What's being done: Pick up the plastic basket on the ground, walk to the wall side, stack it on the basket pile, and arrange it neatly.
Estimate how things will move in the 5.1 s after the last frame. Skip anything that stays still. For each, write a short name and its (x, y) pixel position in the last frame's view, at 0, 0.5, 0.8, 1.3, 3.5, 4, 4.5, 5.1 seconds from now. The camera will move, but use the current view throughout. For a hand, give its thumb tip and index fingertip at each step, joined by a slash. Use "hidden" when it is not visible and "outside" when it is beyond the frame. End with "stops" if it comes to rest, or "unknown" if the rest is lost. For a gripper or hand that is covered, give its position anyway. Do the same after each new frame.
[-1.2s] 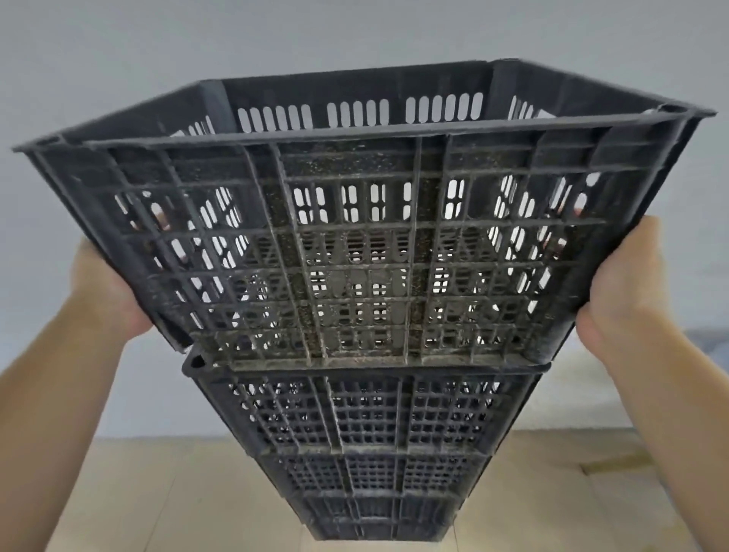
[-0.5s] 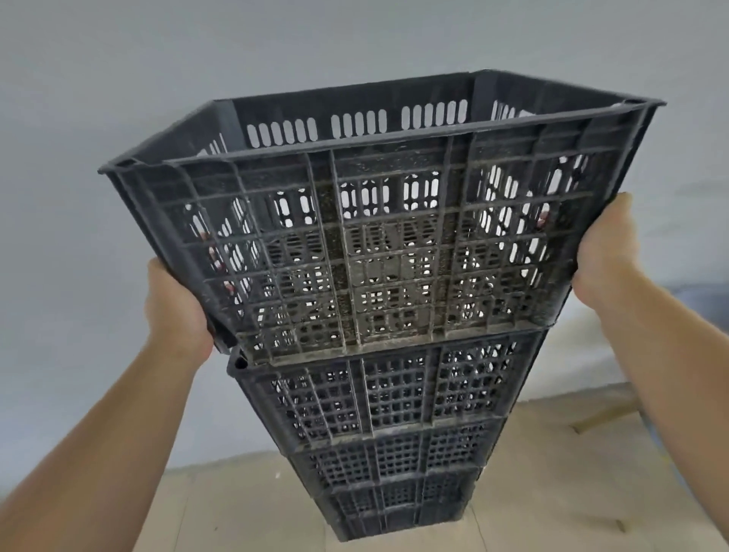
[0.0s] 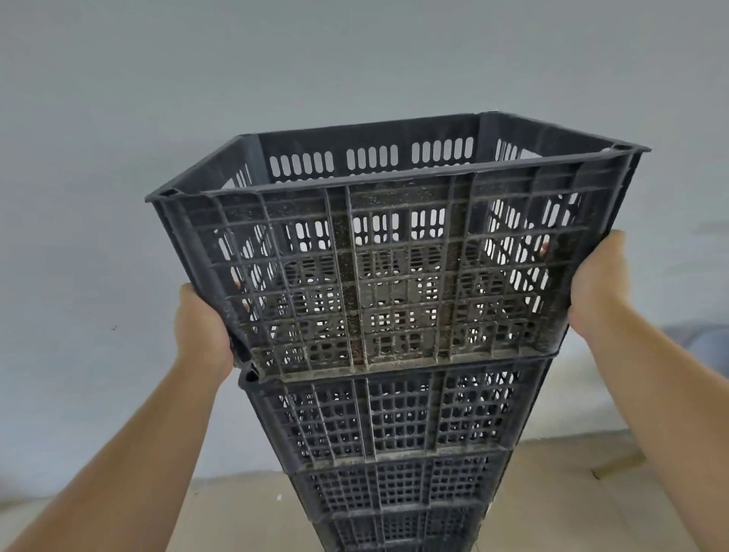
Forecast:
black plastic basket: (393, 250) (398, 251) (398, 252) (399, 250) (374, 237) (376, 235) (372, 242) (379, 243)
left hand: (198, 289)/(219, 296) (187, 294)/(216, 296) (131, 206)/(113, 174) (375, 116)/(349, 103) (265, 163)/(266, 133) (325, 116)/(320, 91) (354, 156)/(353, 110) (352, 151)/(354, 103)
right hand: (606, 237)/(568, 245) (601, 249)/(569, 258) (696, 171)/(670, 158) (436, 89)/(432, 126) unknown

